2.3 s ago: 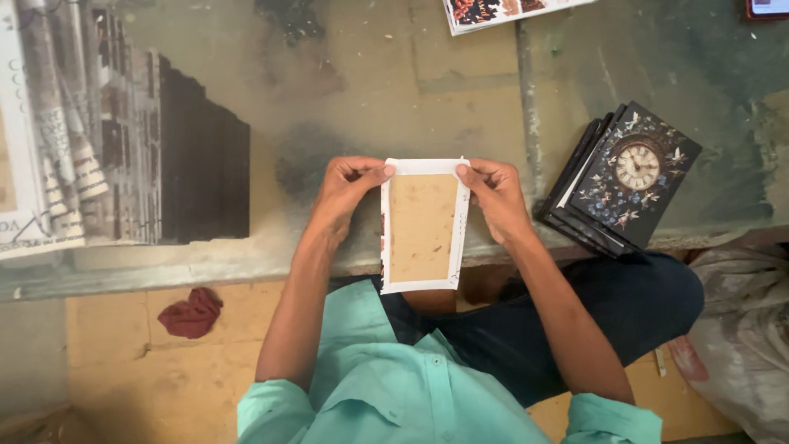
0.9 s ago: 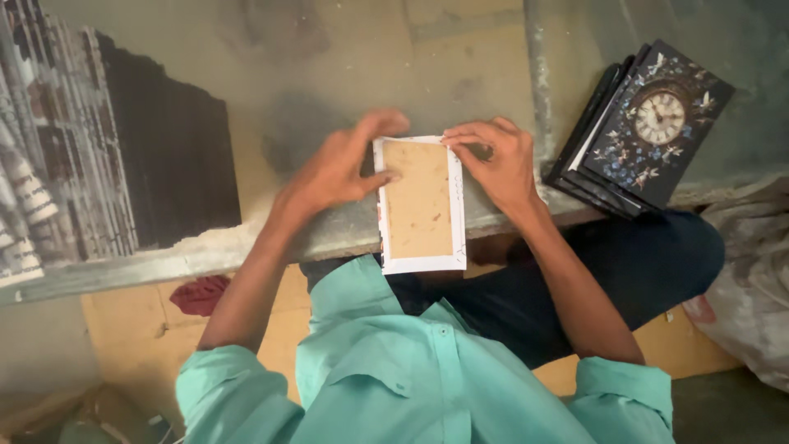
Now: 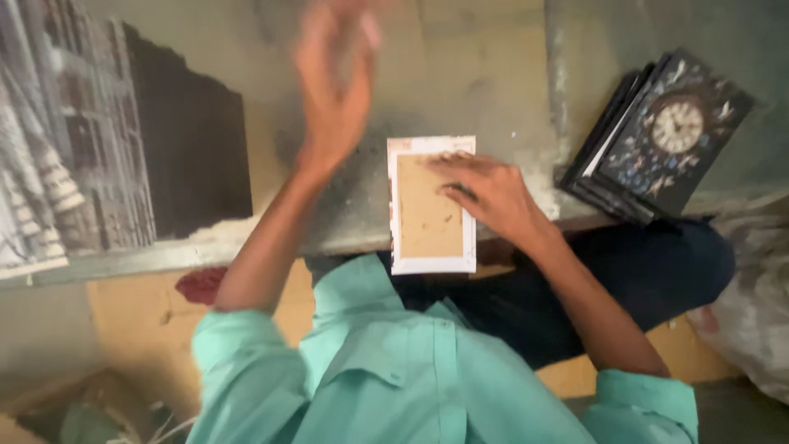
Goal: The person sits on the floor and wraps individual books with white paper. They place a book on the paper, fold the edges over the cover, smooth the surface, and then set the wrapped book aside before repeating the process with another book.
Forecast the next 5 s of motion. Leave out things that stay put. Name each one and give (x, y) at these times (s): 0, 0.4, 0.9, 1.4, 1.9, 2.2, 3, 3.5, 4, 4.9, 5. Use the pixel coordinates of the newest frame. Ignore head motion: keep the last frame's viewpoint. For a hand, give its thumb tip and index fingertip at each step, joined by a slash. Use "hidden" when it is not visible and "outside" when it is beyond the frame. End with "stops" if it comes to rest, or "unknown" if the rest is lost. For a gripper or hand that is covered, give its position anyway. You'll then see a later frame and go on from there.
cardboard cover with printed paper wrap: (432, 205) (430, 213) (423, 210) (420, 215) (422, 197) (422, 207) (433, 207) (479, 169) (454, 194) (431, 203) (433, 208)
left hand: (364, 51)/(361, 26) (449, 124)/(489, 88) (502, 109)/(525, 69) (402, 123)/(417, 66) (275, 216)/(300, 125) (376, 194)/(383, 141) (436, 137)/(409, 142) (429, 215)/(432, 168) (409, 143)/(426, 145) (408, 143)/(414, 130) (417, 174)/(415, 118)
right hand: (444, 196)/(432, 164) (436, 192)/(491, 116) (429, 187)/(527, 118) (415, 235)/(464, 136) (417, 229)/(467, 134) (419, 230)/(461, 140) (433, 239)/(472, 139) (509, 164)/(520, 128) (510, 139)/(489, 150) (461, 152)/(462, 134) (460, 153)/(468, 143)

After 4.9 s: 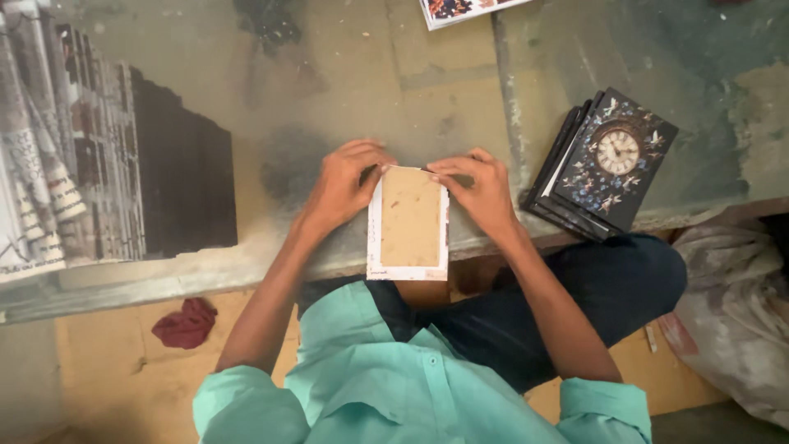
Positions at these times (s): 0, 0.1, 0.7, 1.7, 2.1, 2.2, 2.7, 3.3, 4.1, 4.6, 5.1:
cardboard cover with printed paper wrap: (409, 222) (411, 225) (407, 224) (406, 216) (404, 220) (408, 220) (400, 203) outside stops
cardboard cover with printed paper wrap: (469, 9) (469, 9) (469, 9) (469, 9) (469, 9) (469, 9) (469, 9) (469, 9) outside outside outside
left hand: (387, 168)/(392, 157) (396, 195)/(392, 144) (396, 203)/(398, 186) (444, 95)/(459, 47) (508, 181)/(533, 144) (478, 120)/(483, 105) (384, 181)/(393, 170) outside outside outside outside
right hand: (435, 177)/(436, 160) (435, 178)/(442, 168) (411, 213)/(409, 163) (412, 199)/(490, 135) (408, 203)/(499, 148) (404, 227)/(483, 146) (428, 215)/(510, 154) (493, 171)/(555, 128) (500, 157)/(527, 121) (517, 160)/(547, 124) (512, 152)/(539, 121)

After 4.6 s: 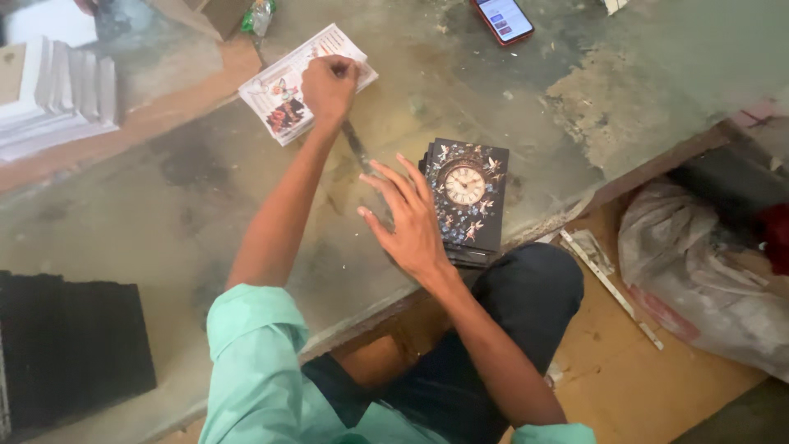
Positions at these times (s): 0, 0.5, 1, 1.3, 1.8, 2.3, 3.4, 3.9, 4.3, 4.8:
cardboard cover with printed paper wrap: (306, 84) (293, 79) (295, 86) (287, 78) outside (273, 226) (332, 301) (324, 244) stops
printed collage cover sheet: hidden hidden hidden (300, 93) (282, 94) (244, 98) stops
left hand: (355, 64)/(350, 64) (312, 60)/(314, 72) (325, 75)/(323, 79) (315, 60)/(310, 66) (182, 24)/(180, 13) (176, 196)/(213, 180) (312, 315)/(339, 270) (297, 248)/(300, 218) (303, 259)/(314, 229) (302, 260)/(312, 235)
right hand: (365, 212)/(366, 177) (363, 207)/(365, 177) (337, 132)/(334, 78) (341, 133)/(333, 87) (330, 141)/(345, 89) (339, 240)/(321, 220) (362, 271)/(357, 259) (349, 212)/(337, 205) (338, 235)/(309, 212) (337, 260)/(344, 198)

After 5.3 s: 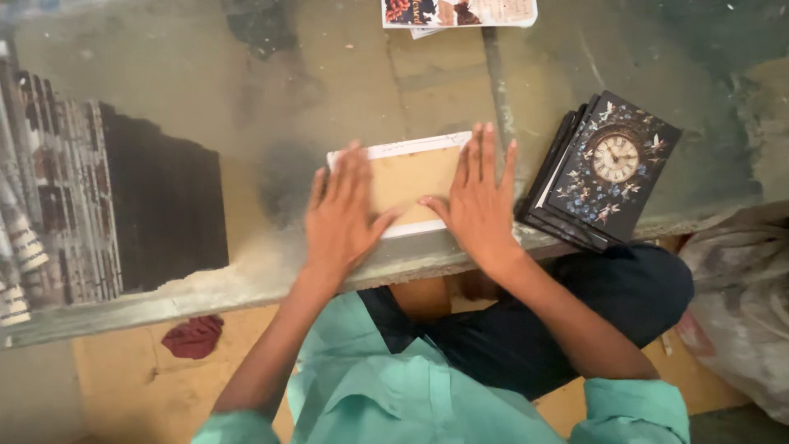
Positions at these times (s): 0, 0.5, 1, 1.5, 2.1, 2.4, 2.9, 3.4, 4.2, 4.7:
cardboard cover with printed paper wrap: (411, 185) (375, 194) (373, 191) (379, 173) (412, 228) (419, 198) (413, 195) (411, 192) (402, 197) (401, 197)
left hand: (402, 206)/(361, 153) (344, 216)/(305, 172) (356, 162)/(337, 148) (351, 209)/(336, 164) (379, 224)/(398, 195) (370, 191)/(396, 159) (377, 201)/(395, 174) (373, 199)/(389, 173) (358, 203)/(332, 165) (370, 195)/(365, 200)
right hand: (422, 198)/(468, 140) (386, 226)/(379, 183) (382, 223)/(378, 187) (436, 202)/(432, 186) (451, 203)/(454, 176) (447, 174)/(444, 156) (434, 189)/(431, 167) (413, 211)/(462, 146) (407, 225)/(446, 151) (417, 197)/(488, 125)

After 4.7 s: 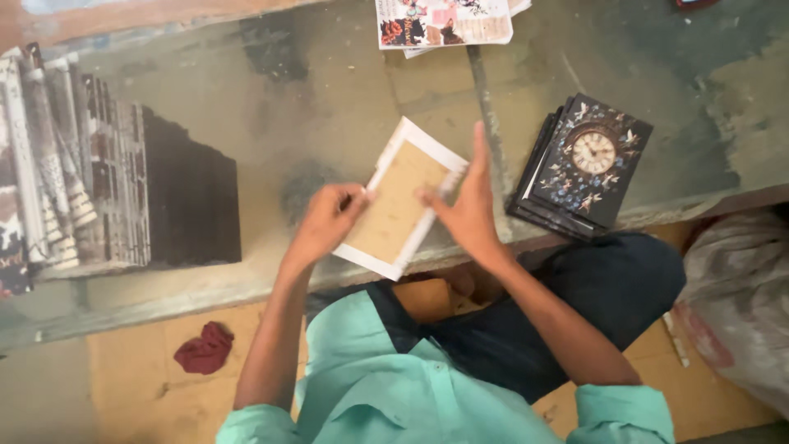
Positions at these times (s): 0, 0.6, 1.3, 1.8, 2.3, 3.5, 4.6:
cardboard cover with printed paper wrap: (401, 199) (411, 228) (417, 229) (398, 235) (395, 233) (394, 237) (413, 109)
left hand: (372, 198)/(367, 204) (363, 176)/(380, 180) (381, 182)/(392, 180) (359, 182)/(369, 177) (381, 210)/(386, 179) (412, 133)/(427, 95) (347, 153)/(357, 158)
right hand: (415, 197)/(477, 128) (444, 165)/(430, 177) (437, 169)/(428, 166) (417, 190)/(417, 174) (404, 212)/(408, 168) (392, 224)/(449, 147) (454, 186)/(528, 124)

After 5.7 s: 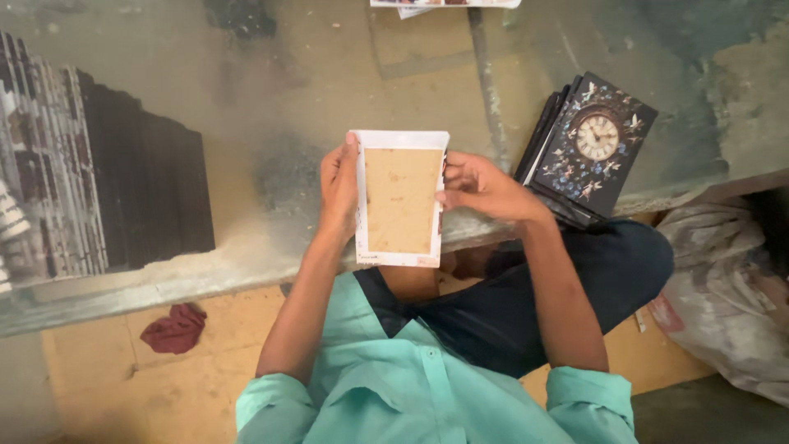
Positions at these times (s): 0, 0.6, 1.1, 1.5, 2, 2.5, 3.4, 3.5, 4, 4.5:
cardboard cover with printed paper wrap: (401, 199) (408, 193) (417, 196) (408, 197) (405, 195) (403, 196) (394, 203) (393, 202) (396, 206) (388, 195)
left hand: (351, 137)/(373, 159) (358, 137)/(381, 158) (375, 142)/(384, 168) (365, 139)/(380, 168) (362, 135)/(380, 159) (364, 142)/(378, 147) (376, 182)/(377, 121) (382, 191)/(389, 145) (378, 186)/(381, 170) (380, 72)/(380, 48)
right hand: (438, 197)/(420, 171) (438, 158)/(431, 177) (454, 133)/(438, 148) (452, 134)/(432, 144) (450, 149)/(435, 143) (439, 156)/(432, 137) (429, 158)/(431, 150) (426, 158)/(430, 146) (401, 204)/(397, 152) (397, 195)/(405, 145)

